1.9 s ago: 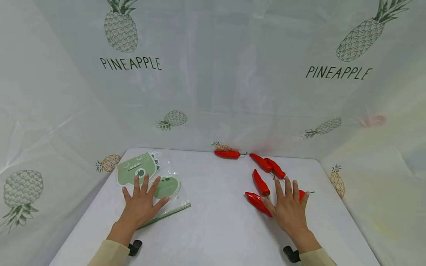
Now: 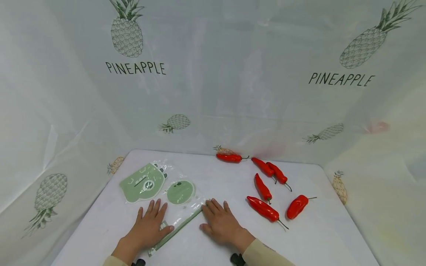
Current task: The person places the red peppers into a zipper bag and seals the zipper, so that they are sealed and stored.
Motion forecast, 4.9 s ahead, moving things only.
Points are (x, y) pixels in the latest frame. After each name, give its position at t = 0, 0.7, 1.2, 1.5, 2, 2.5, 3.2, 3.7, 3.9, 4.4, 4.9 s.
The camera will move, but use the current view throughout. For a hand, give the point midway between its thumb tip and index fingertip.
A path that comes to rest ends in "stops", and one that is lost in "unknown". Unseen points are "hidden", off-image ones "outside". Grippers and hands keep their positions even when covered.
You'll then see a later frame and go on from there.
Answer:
clear zipper bag with green dinosaur print: (163, 198) (182, 206) (182, 209) (182, 209) (181, 209) (181, 209) (181, 208) (181, 208) (179, 210) stops
left hand: (168, 220) (198, 228) (202, 230) (203, 228) (221, 214) (224, 212) (220, 211) (220, 213) (217, 212) (214, 208) (213, 205)
right hand: (201, 219) (225, 206) (225, 206) (227, 206) (254, 199) (298, 196) (308, 202) (306, 201) (307, 201) (310, 201) (310, 199)

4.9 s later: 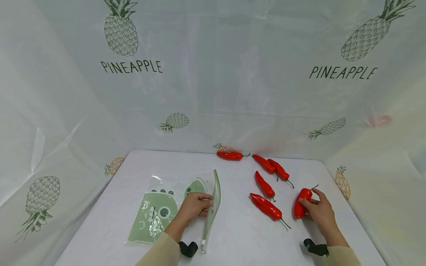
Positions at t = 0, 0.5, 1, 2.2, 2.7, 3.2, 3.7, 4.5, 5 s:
clear zipper bag with green dinosaur print: (176, 210) (175, 210) (175, 210) (178, 209) (182, 208) (183, 203) (187, 197) (184, 204) (185, 204)
plump red pepper: (303, 202) (302, 202) (299, 197) (242, 192) (219, 199) (224, 205) (226, 202) (219, 195) (193, 221)
left hand: (214, 204) (213, 203) (213, 201) (216, 200) (219, 201) (215, 192) (219, 195) (214, 193) (209, 191)
right hand: (313, 197) (311, 194) (307, 190) (244, 183) (221, 189) (223, 195) (224, 192) (218, 188) (218, 189)

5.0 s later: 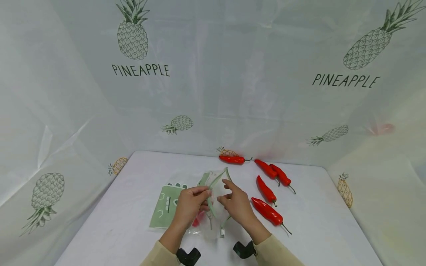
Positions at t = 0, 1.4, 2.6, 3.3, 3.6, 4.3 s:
long red pepper: (268, 211) hidden (267, 211) (263, 212) (262, 211) (258, 205)
right hand: (221, 192) (250, 190) (276, 207) (268, 213) (264, 212) (261, 204)

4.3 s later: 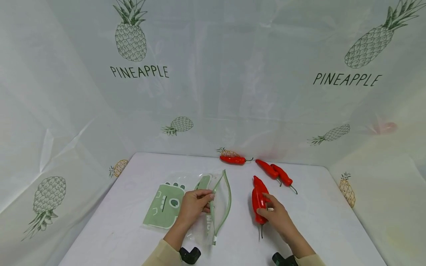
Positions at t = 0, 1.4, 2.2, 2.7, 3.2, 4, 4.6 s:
long red pepper: (259, 205) (251, 193) (230, 194) (226, 198) (225, 198) (205, 214) (205, 214)
right hand: (262, 205) (255, 190) (233, 191) (227, 195) (226, 197) (227, 194) (231, 191)

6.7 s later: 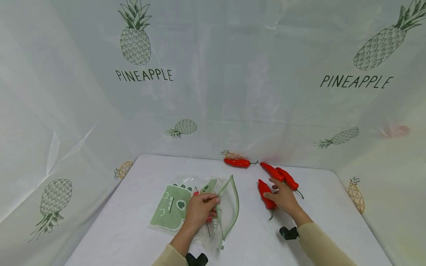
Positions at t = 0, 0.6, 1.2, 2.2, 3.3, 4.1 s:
tapered red pepper: (266, 194) (265, 195) (264, 191) (261, 191) (244, 192) (232, 199)
right hand: (270, 190) (268, 190) (267, 188) (264, 185) (248, 185) (233, 193)

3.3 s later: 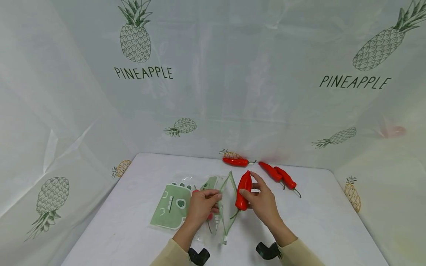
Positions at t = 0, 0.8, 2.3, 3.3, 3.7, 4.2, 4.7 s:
tapered red pepper: (244, 191) (231, 198) (215, 214) stops
right hand: (247, 184) (232, 192) (232, 194) (263, 177) (276, 174) (289, 173) (292, 176)

